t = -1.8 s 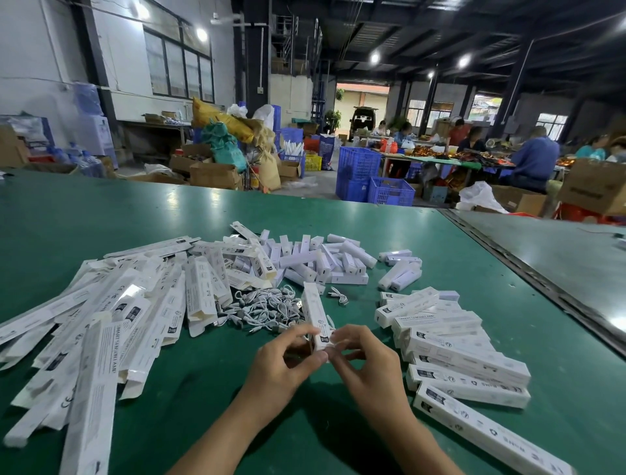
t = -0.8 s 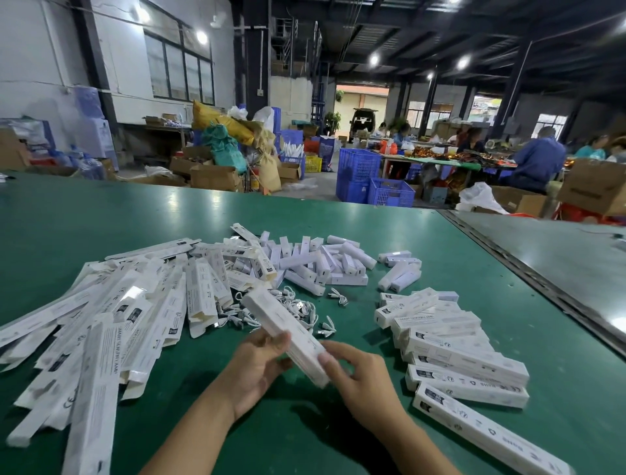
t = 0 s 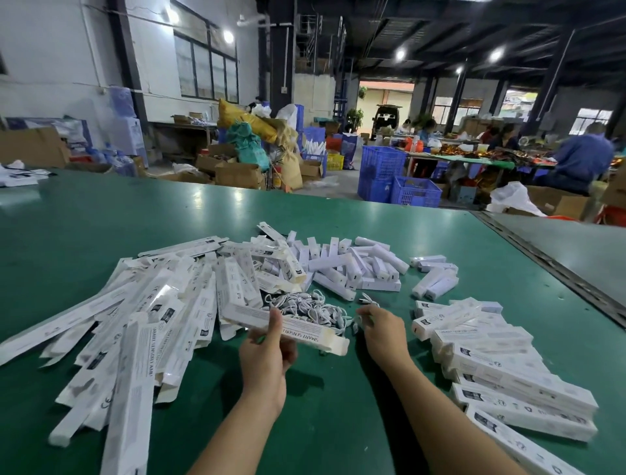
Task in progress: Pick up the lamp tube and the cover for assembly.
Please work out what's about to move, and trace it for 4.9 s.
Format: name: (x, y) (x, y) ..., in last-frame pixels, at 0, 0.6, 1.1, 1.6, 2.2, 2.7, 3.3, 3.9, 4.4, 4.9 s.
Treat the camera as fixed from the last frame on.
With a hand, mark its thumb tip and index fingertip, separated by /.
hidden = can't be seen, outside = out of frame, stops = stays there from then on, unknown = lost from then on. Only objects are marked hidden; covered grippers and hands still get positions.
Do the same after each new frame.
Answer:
long white printed box: (284, 327) (286, 329) (287, 330) (275, 325) (270, 325) (269, 324) (281, 326) (271, 324) (301, 328) (307, 325)
white lamp tube: (334, 286) (334, 289) (360, 311) (384, 338) (370, 344) (367, 350) (377, 343) (369, 342) hidden hidden
left hand: (278, 310)/(277, 329) (276, 307)/(280, 325) (270, 304)/(270, 320) (274, 308)/(263, 316) (276, 310)/(266, 314) (278, 314)/(263, 309) (297, 319)/(301, 325) (289, 317)/(295, 319) (315, 324)/(321, 331) (330, 332)/(335, 333)
right hand: (369, 323)/(356, 313) (362, 310)/(340, 294) (369, 324)/(370, 323) (405, 352)/(403, 355) (390, 355)/(392, 358) (382, 358)/(386, 366) (401, 347)/(405, 357) (390, 354)/(400, 365) (350, 380)/(347, 360) (351, 389)/(335, 346)

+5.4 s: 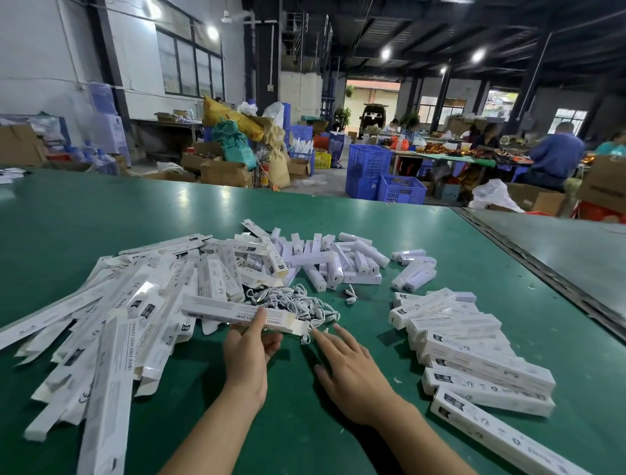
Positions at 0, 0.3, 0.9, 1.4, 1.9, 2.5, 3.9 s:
long white printed box: (242, 314) (243, 314) (247, 314) (247, 314) (261, 313) (293, 310) (292, 313)
small coiled white cable: hidden (329, 359) (333, 362) (331, 364) (334, 349) (338, 341) (336, 327)
left hand: (262, 309)/(259, 317) (265, 309)/(261, 319) (267, 310)/(264, 321) (267, 309)/(265, 321) (283, 315)/(278, 319) (339, 344)/(328, 327) (312, 343)/(333, 322)
right hand: (317, 361)/(311, 324) (321, 368)/(322, 343) (325, 367)/(329, 348) (328, 368)/(327, 352) (328, 355)/(334, 350) (346, 342)/(343, 324) (332, 345)/(338, 317)

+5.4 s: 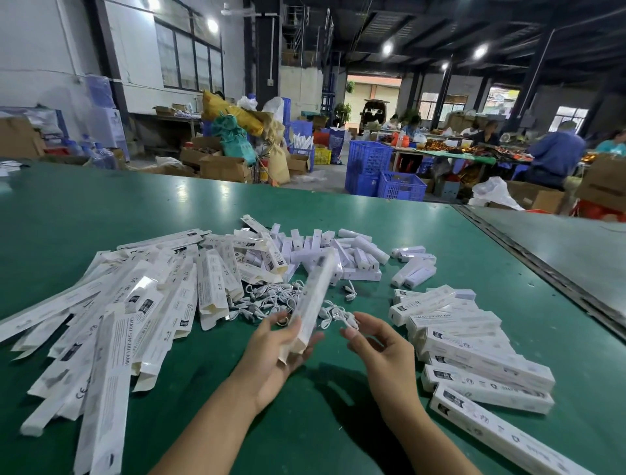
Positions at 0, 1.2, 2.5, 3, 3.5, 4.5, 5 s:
long white printed box: (311, 302) (287, 301) (315, 314) (316, 314) (324, 317) (346, 307) (448, 353)
small coiled white cable: (345, 320) (326, 336) hidden hidden hidden hidden hidden
left hand: (306, 322)/(301, 312) (310, 328)/(311, 310) (323, 335)/(332, 312) (317, 331)/(331, 311) (310, 322)/(338, 318) (319, 346)/(349, 328) (322, 345)/(321, 300)
right hand: (347, 333)/(351, 319) (330, 349)/(329, 340) (339, 359)/(326, 346) (320, 360)/(317, 335) (337, 346)/(335, 339) (334, 335)/(320, 351) (392, 324)/(370, 325)

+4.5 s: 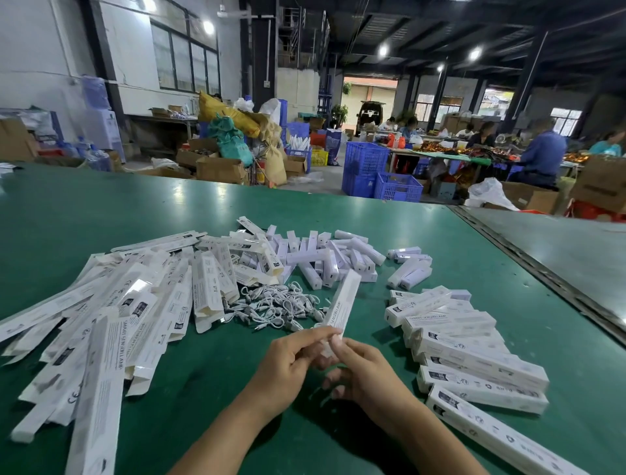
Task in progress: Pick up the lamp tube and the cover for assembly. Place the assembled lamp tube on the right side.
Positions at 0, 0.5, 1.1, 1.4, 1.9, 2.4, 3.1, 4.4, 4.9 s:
long white printed box: (340, 309) (443, 354) (457, 354) (477, 358) stops
long white printed box: (206, 283) (206, 283) (206, 283) (206, 283) (206, 283) (210, 294) (265, 289) (287, 328) (284, 341)
left hand: (314, 348)/(344, 330) (318, 347)/(316, 302) (316, 348)/(308, 302) (306, 341)/(305, 306) (250, 326)/(217, 304) (246, 331)/(242, 329) (262, 323)/(260, 320) (291, 311)/(289, 303) (286, 315)/(294, 310)
right hand: (329, 337)/(315, 353) (387, 326)/(366, 326) (386, 338)/(388, 341) (410, 336)/(385, 333) (394, 331)/(383, 334) (390, 329)/(380, 335) (374, 327)/(365, 334) (316, 344)/(307, 343) (306, 364)/(312, 359)

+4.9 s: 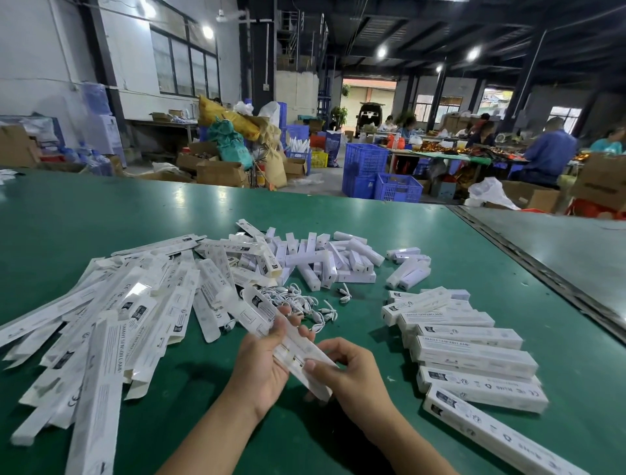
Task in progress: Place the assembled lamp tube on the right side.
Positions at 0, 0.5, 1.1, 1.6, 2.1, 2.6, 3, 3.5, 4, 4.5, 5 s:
long white printed box: (280, 343) (331, 311) (335, 312) (323, 314) (325, 320) (312, 318) (316, 316) (315, 317) (319, 312) (313, 326) (281, 323)
left hand: (283, 317)/(292, 311) (336, 349)/(319, 298) (322, 342)/(328, 316) (316, 335)/(327, 309) (317, 350)/(329, 314) (313, 338)/(320, 310) (313, 332)/(326, 314) (316, 329)/(328, 315) (324, 341)/(332, 331) (260, 300)/(285, 310) (307, 326)/(309, 330)
right hand: (304, 366)/(309, 360) (345, 327)/(320, 337) (340, 329)/(321, 334) (334, 346)/(333, 337) (326, 346)/(335, 347) (330, 362)/(316, 344) (325, 348)/(329, 331) (329, 345)/(328, 339) (326, 347)/(330, 341) (339, 347)/(338, 323) (328, 343)/(325, 331)

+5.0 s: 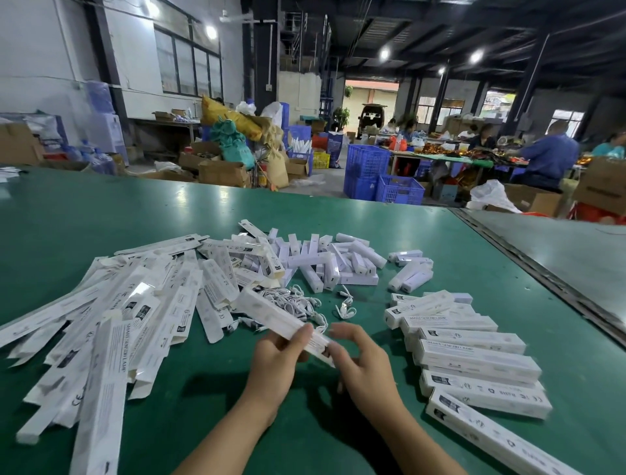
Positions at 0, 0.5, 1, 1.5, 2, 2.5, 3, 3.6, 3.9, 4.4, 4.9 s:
long white printed box: (285, 325) (252, 320) (251, 314) (252, 312) (254, 313) (252, 314) (253, 314) (249, 312) (267, 315) (257, 312) (255, 312)
white lamp tube: (312, 278) (312, 278) (312, 278) (335, 283) (349, 313) (345, 319) (347, 320) (347, 323) (356, 325) (345, 325) (352, 319)
left hand: (310, 328)/(312, 332) (263, 309)/(275, 313) (263, 307)/(276, 307) (263, 306)/(275, 305) (268, 309)/(279, 308) (270, 309)/(279, 306) (270, 309)/(281, 307) (266, 309)/(277, 307) (280, 315)/(290, 318) (271, 310)/(283, 314) (267, 306)/(282, 309)
right hand: (331, 345)/(328, 333) (331, 294)/(339, 286) (314, 286)/(324, 274) (325, 300)/(332, 283) (369, 329)/(366, 325) (366, 333)/(366, 329) (368, 335)/(370, 334) (363, 334)/(367, 336) (374, 336)/(376, 332) (364, 338)/(370, 336) (370, 335)/(377, 333)

